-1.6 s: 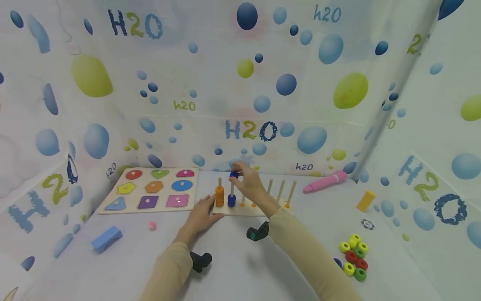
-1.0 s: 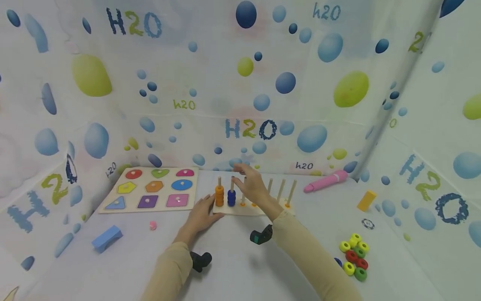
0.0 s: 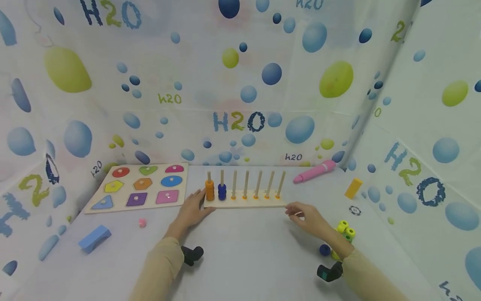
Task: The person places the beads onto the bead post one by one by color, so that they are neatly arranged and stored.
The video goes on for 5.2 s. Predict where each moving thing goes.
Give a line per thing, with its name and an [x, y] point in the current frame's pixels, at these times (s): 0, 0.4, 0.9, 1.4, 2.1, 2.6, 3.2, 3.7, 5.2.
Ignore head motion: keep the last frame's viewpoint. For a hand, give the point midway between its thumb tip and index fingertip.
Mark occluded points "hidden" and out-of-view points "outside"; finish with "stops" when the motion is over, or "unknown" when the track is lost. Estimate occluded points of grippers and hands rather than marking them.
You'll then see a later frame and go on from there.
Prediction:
blue bead: [325, 249] [325, 249] [326, 251] [297, 229] [244, 181] [226, 170] [223, 169] [222, 183] [222, 183]
right hand: [282, 212] [306, 239] [313, 246] [288, 221] [236, 177] [218, 166] [214, 165] [226, 170] [320, 223]

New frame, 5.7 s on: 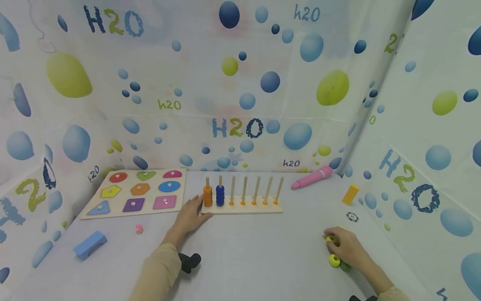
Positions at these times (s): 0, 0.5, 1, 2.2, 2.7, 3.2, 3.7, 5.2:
yellow bead: [329, 239] [305, 222] [259, 192] [231, 203] stops
yellow bead: [340, 231] [340, 231] [340, 231] [340, 231] [340, 231] hidden hidden [283, 205]
right hand: [320, 237] [295, 219] [250, 190] [226, 170] [260, 179] [300, 201] [333, 220] [276, 201]

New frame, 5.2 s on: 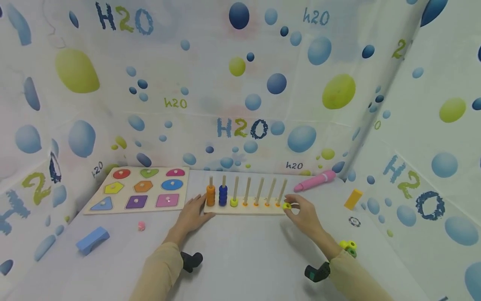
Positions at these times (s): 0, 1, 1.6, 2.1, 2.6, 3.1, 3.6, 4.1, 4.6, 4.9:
yellow bead: [286, 207] [239, 175] [235, 199] stops
yellow bead: [352, 244] [352, 244] [352, 244] [352, 244] [352, 244] [352, 244] [351, 244] [334, 224] [278, 195] [253, 182]
right hand: [280, 203] [231, 172] [236, 172] [264, 192] [311, 217] [347, 236] [344, 240] [326, 220] [270, 193] [245, 179]

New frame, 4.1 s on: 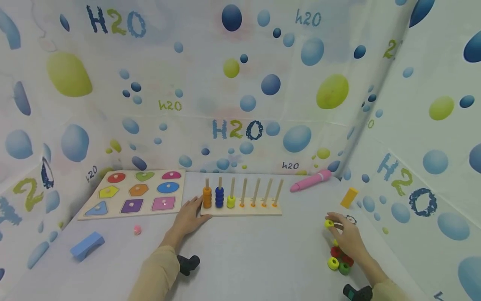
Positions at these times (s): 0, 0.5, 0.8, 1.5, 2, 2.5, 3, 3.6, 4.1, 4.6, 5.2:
yellow bead: [329, 223] [273, 195] [249, 183] [232, 195] stops
yellow bead: [336, 242] [336, 242] [336, 242] [336, 242] [336, 242] [336, 242] [337, 241] [339, 240] [339, 239] [318, 226] [264, 196]
right hand: [322, 219] [266, 193] [241, 180] [227, 172] [244, 180] [277, 197] [314, 219] [324, 233] [327, 236] [308, 224] [257, 195]

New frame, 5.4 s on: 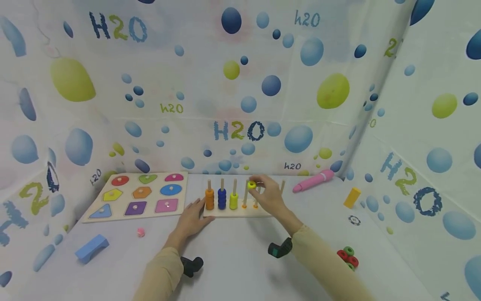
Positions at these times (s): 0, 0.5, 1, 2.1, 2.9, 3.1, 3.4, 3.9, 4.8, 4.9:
yellow bead: [252, 185] [237, 178] [236, 180] [234, 192] stops
yellow bead: [337, 263] [337, 263] [337, 263] [337, 263] [337, 263] [337, 261] [338, 261] [315, 241] [246, 180] [242, 179]
right hand: [244, 184] [229, 178] [228, 176] [292, 208] [326, 251] [327, 259] [329, 259] [308, 238] [239, 178] [235, 176]

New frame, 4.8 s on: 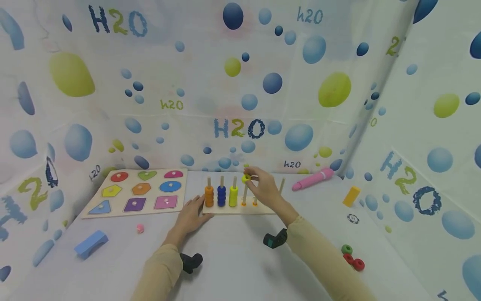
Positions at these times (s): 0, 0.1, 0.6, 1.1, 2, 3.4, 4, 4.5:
yellow bead: [246, 178] [242, 176] [235, 175] [234, 185] stops
green bead: [346, 249] [346, 249] [346, 249] [346, 249] hidden [333, 233] [272, 190] [248, 176]
right hand: [239, 176] [235, 173] [228, 171] [240, 177] [318, 222] [322, 229] [265, 188] [240, 172]

